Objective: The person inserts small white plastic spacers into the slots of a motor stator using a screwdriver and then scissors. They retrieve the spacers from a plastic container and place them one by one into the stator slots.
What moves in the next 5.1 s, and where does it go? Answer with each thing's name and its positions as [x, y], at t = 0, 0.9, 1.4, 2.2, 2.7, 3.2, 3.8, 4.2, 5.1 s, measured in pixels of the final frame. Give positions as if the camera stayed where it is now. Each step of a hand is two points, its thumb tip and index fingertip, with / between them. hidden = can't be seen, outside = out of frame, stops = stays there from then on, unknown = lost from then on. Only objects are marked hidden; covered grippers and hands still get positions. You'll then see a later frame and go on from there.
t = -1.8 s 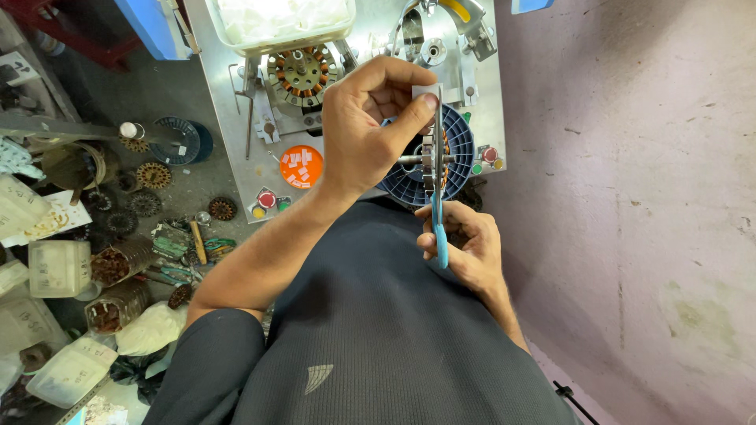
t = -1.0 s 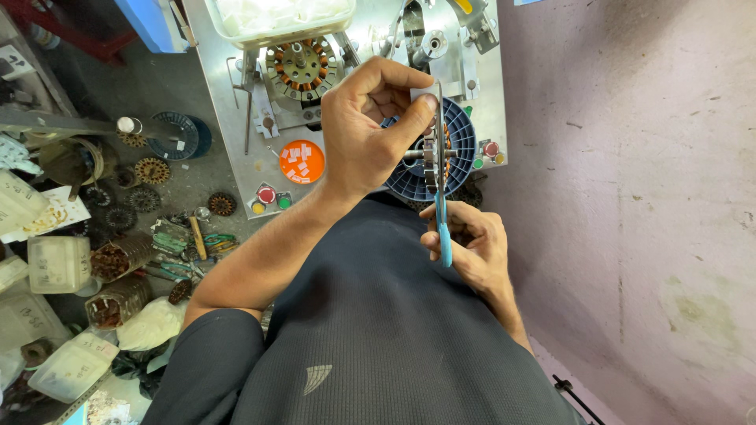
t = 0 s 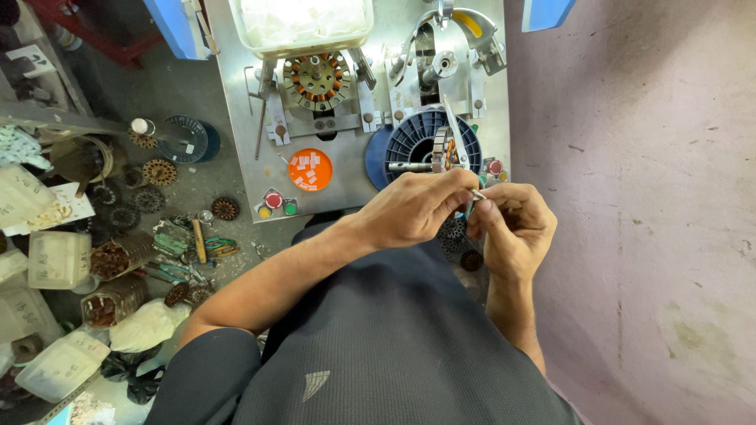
blue-handled scissors: [462, 156] [462, 156] [462, 156] [462, 156] [462, 156] [475, 162] [506, 175] [461, 190] [446, 191]
small white plastic spacer: [477, 195] [454, 196] [451, 159] [452, 167] hidden hidden hidden hidden hidden
small white plastic spacer: hidden hidden hidden hidden hidden hidden [350, 54] [405, 88] [426, 110]
left hand: [468, 200]/[473, 184] [443, 203]/[445, 200] [453, 207]/[450, 125] [432, 170]/[435, 162] [431, 173]/[428, 166] [309, 17]/outside [351, 56]/[338, 47] [416, 90]/[412, 75] [434, 110]/[428, 101]
right hand: [483, 197]/[484, 192] [456, 197]/[460, 185] [453, 161]/[455, 155] [456, 169]/[460, 162] [453, 174]/[455, 165] [461, 213]/[483, 192] [474, 222]/[485, 208] [437, 248]/[439, 227] [426, 248]/[433, 234]

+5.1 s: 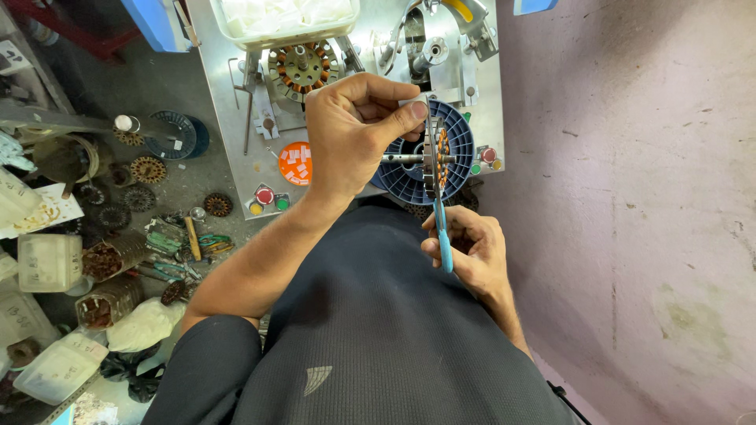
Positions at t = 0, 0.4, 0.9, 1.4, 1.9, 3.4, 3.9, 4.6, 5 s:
blue-handled scissors: [437, 187] [440, 188] [463, 160] [453, 139] stops
copper-wound stator with shaft: [432, 158] [432, 158] [432, 158] [432, 158] [432, 158] [434, 153] [434, 148] [435, 148] [451, 147]
small white plastic spacer: [413, 103] [417, 104] [437, 128] [448, 209] [463, 184] [442, 160] [448, 157] hidden hidden
left hand: [422, 102]/[416, 93] [427, 107]/[422, 97] [442, 131]/[439, 120] [445, 192]/[468, 165] [454, 185]/[453, 178] [446, 201]/[441, 120] [425, 158]/[429, 150] [425, 164]/[425, 155] [338, 26]/[333, 6]
right hand: [420, 243]/[427, 229] [425, 244]/[431, 230] [457, 183]/[475, 168] [452, 206]/[457, 198] [468, 185]/[472, 180] [451, 161]/[447, 153] [451, 158]/[456, 149] [445, 161]/[447, 153] [477, 196]/[476, 177]

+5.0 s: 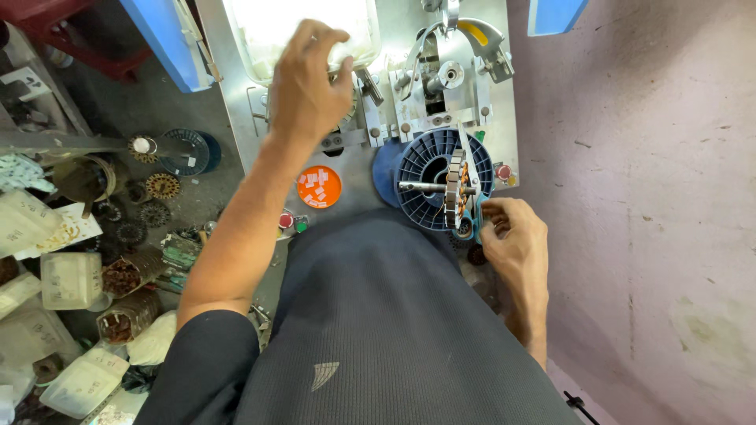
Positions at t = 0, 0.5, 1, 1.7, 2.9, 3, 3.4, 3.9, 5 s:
blue-handled scissors: [474, 179] [487, 178] [500, 193] [520, 176] [443, 177] [443, 177] [447, 182] [473, 179] [468, 160]
small white plastic spacer: hidden hidden hidden [366, 75] [421, 88] [422, 88] [431, 98] [449, 116] [478, 220]
left hand: [349, 61]/[344, 44] [304, 30]/[303, 26] [306, 43]/[305, 31] [364, 81]/[376, 63] [430, 92]/[426, 75] [432, 93]/[429, 76] [437, 101]/[434, 83] [451, 124]/[448, 102] [471, 230]/[470, 226]
right hand: [487, 220]/[486, 201] [471, 226]/[492, 212] [484, 226]/[495, 214] [475, 236]/[484, 217] [425, 235]/[432, 216] [425, 236]/[432, 217] [428, 242]/[435, 224] [448, 231]/[455, 216] [483, 228]/[487, 218]

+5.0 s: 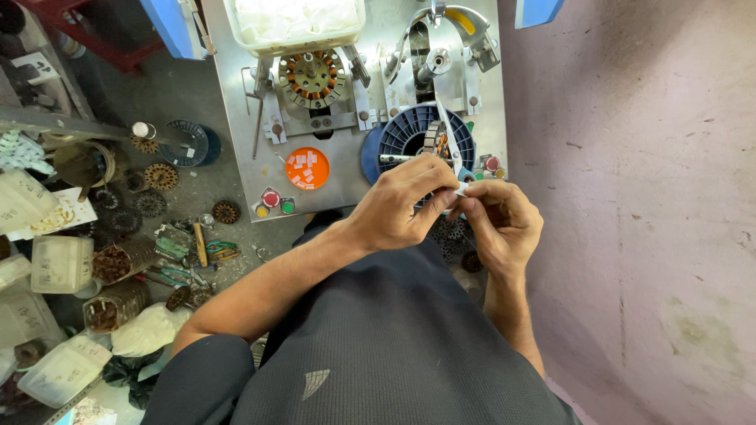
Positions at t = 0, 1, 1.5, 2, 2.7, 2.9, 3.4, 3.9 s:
small white plastic spacer: [461, 188] [439, 141] hidden hidden hidden hidden hidden hidden
left hand: [452, 194]/[452, 189] [439, 203]/[442, 117] [439, 178]/[427, 134] [438, 174]/[431, 141] [432, 174]/[426, 141] [431, 176]/[425, 144] [429, 167]/[424, 139] [433, 154]/[435, 145]
right hand: [466, 198]/[471, 189] [444, 147]/[446, 134] [451, 146]/[448, 137] [453, 143]/[450, 136] [450, 150]/[453, 146] stops

